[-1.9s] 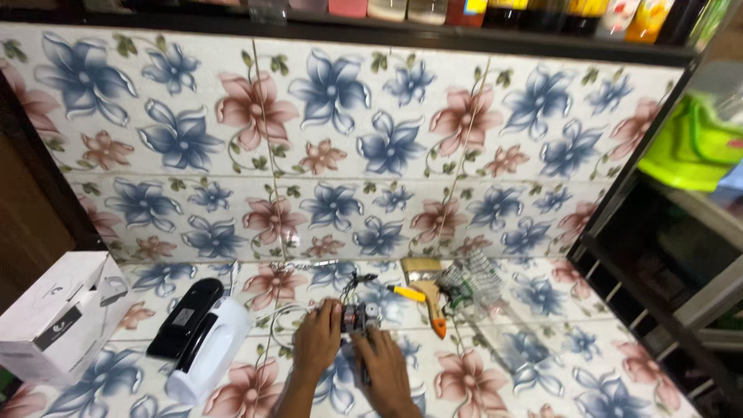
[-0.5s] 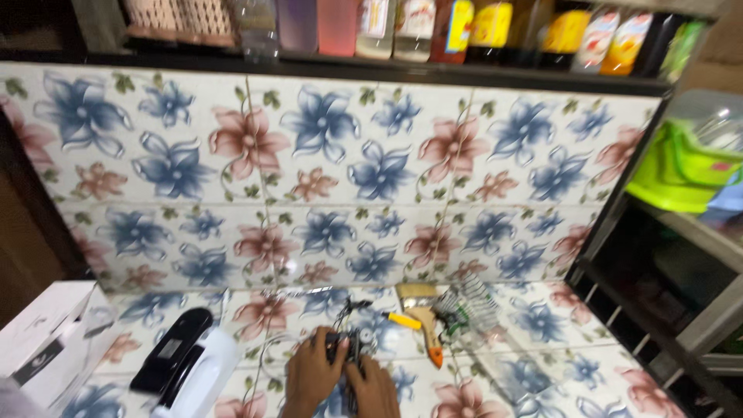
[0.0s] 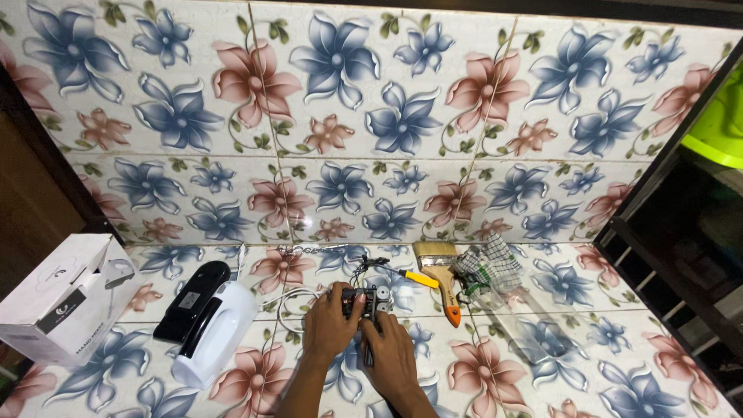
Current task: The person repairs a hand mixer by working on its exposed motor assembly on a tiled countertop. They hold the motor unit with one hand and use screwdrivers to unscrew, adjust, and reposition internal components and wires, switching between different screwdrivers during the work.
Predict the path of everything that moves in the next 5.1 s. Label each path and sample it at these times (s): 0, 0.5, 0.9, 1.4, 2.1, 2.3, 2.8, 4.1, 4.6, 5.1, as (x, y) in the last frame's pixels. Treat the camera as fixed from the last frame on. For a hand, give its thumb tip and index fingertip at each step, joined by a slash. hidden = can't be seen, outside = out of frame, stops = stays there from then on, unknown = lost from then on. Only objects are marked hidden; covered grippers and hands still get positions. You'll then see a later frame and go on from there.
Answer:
hand mixer motor assembly: (362, 302) (362, 299) (360, 299) (362, 300) (362, 296) (359, 293) (356, 287) (353, 276) stops
black-handled screwdriver: (368, 341) (366, 339) (365, 337) (365, 338) (400, 323) (412, 306) (420, 297) (376, 260) stops
yellow-handled screwdriver: (419, 278) (419, 278) (419, 278) (419, 278) (419, 278) (419, 278) (419, 278) (414, 270) (433, 275) (413, 298)
left hand: (362, 297)/(348, 290) (361, 295)/(347, 288) (360, 293)/(347, 288) (350, 294)/(345, 288) (374, 312)/(346, 285) (370, 305)/(344, 281) (364, 299)/(341, 275) (361, 286)/(340, 266) stops
right hand: (365, 347)/(363, 322) (365, 346)/(361, 325) (365, 349)/(361, 324) (364, 344)/(362, 325) (396, 318)/(405, 308) (410, 305)/(418, 297) (432, 292)/(429, 300) (411, 275)/(410, 258) (423, 272)/(423, 262) (403, 294)/(405, 286)

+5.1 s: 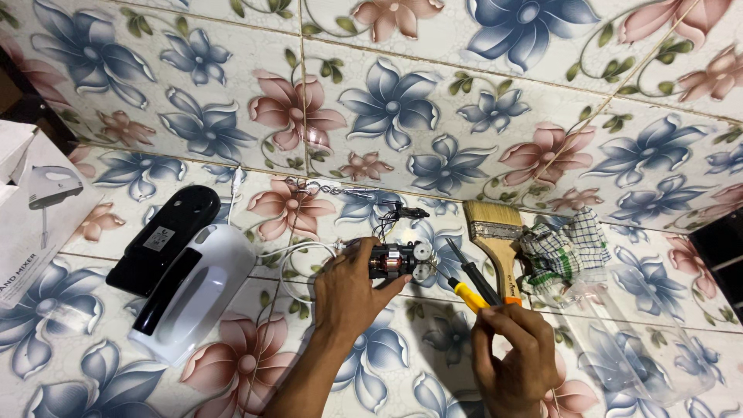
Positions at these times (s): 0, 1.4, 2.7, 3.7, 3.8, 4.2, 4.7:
hand mixer motor assembly: (397, 260) (390, 260) (407, 252) (401, 233) stops
black-handled screwdriver: (475, 276) (475, 276) (475, 276) (451, 276) (457, 278) (473, 287) (467, 284)
yellow-handled screwdriver: (469, 296) (453, 292) (426, 290) (428, 243) stops
left hand: (407, 277)/(375, 244) (402, 281)/(377, 248) (423, 273)/(416, 232) (425, 251)/(404, 225) stops
right hand: (480, 315)/(495, 312) (455, 304)/(477, 300) (443, 315)/(456, 297) (455, 301)/(463, 272) (458, 301)/(467, 271) (466, 306)/(476, 274) (466, 305)/(477, 274)

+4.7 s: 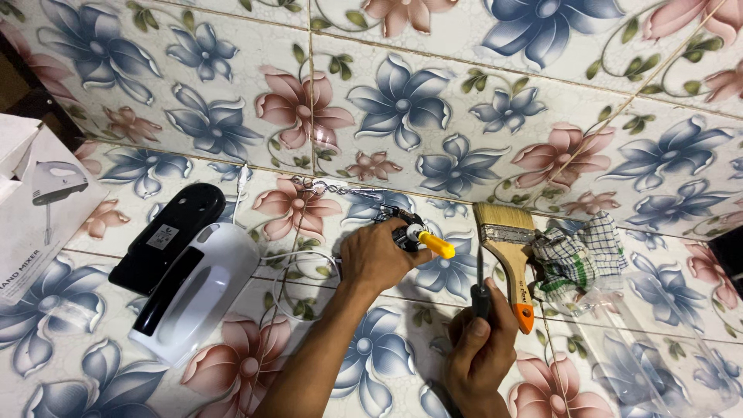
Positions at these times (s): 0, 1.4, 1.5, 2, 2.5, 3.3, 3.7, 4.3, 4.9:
black-handled screwdriver: (481, 295) (461, 282) (472, 284) (477, 289) (460, 277) (472, 282) (458, 281) (465, 283) (472, 289)
right hand: (477, 314)/(489, 282) (467, 304)/(475, 275) (474, 309)/(482, 276) (476, 308)/(485, 274) (468, 300)/(472, 271) (462, 294)/(476, 266) (458, 298)/(471, 271) (458, 296)/(467, 275) (459, 288)/(483, 255)

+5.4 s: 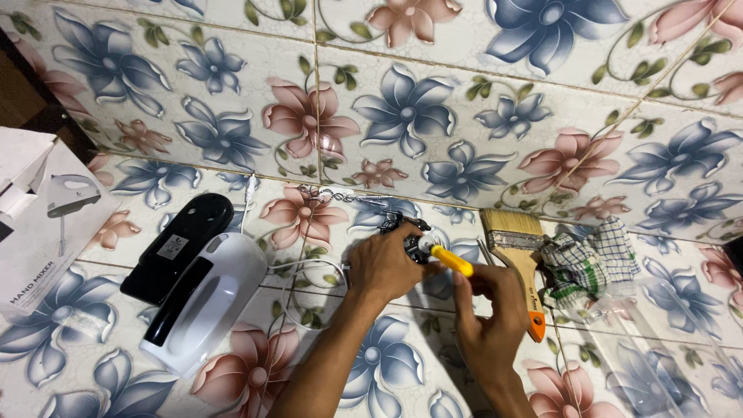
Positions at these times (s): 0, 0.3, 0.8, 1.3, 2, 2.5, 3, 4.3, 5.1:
black-handled screwdriver: (488, 261) (488, 261) (488, 261) (488, 261) (488, 261) (488, 261) (540, 265) (488, 283) (469, 273)
yellow-handled screwdriver: (450, 260) (548, 320) (553, 311) (514, 320) (470, 287) (438, 255) (438, 253) stops
left hand: (443, 268)/(417, 236) (445, 269)/(418, 236) (447, 278)/(418, 239) (441, 286)/(424, 233) (439, 286)/(417, 239) (439, 275)/(414, 236) stops
right hand: (462, 275)/(472, 268) (600, 329)/(600, 316) (585, 333)/(598, 329) (534, 347)/(562, 340) (478, 305)/(499, 297) (480, 277)/(493, 256) (506, 287)/(533, 255) (468, 295)/(485, 266) (461, 298)/(472, 265)

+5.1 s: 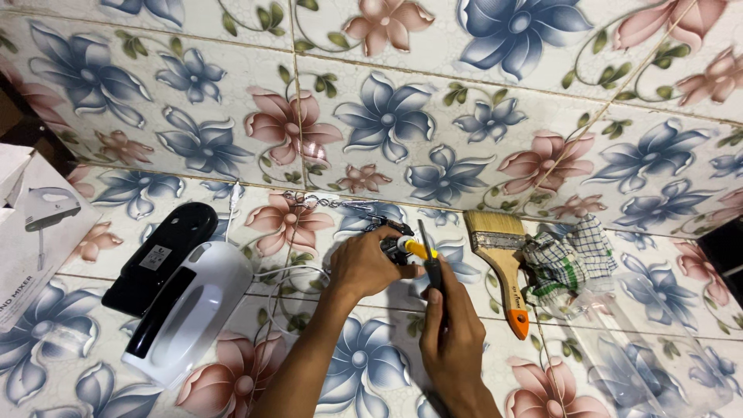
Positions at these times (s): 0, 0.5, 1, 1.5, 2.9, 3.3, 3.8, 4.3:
black-handled screwdriver: (433, 269) (455, 302) (539, 389) (520, 390) (449, 344) (446, 310) (471, 318) (442, 268)
yellow-handled screwdriver: (419, 250) (422, 260) (523, 331) (507, 338) (445, 295) (428, 266) (421, 251) (419, 249)
right hand: (442, 297)/(451, 264) (426, 293)/(458, 252) (530, 344)/(544, 331) (513, 344)/(535, 331) (442, 299)/(453, 284) (430, 286)/(454, 244) (437, 285)/(441, 284) (448, 289)/(454, 271)

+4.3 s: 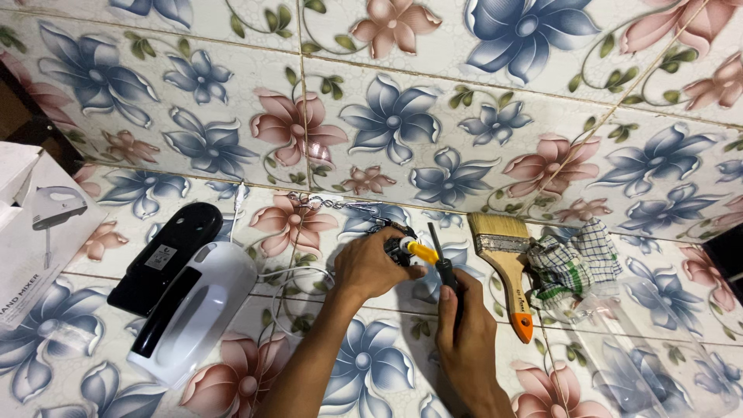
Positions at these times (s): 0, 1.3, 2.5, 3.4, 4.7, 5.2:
hand mixer motor assembly: (399, 250) (399, 250) (406, 256) (409, 265) (410, 276) (407, 270)
black-handled screwdriver: (446, 272) (458, 270) (480, 261) stops
yellow-handled screwdriver: (423, 252) (423, 255) (495, 301) (504, 286) (504, 278) (516, 277)
left hand: (424, 276)/(402, 241) (423, 279)/(402, 241) (423, 286)/(395, 233) (418, 299)/(395, 243) (419, 298)/(408, 257) (420, 289)/(405, 254)
right hand: (452, 292)/(458, 274) (464, 291)/(462, 279) (486, 298)/(496, 286) (519, 279)/(500, 284) (516, 269)/(498, 278) (525, 274)/(514, 280)

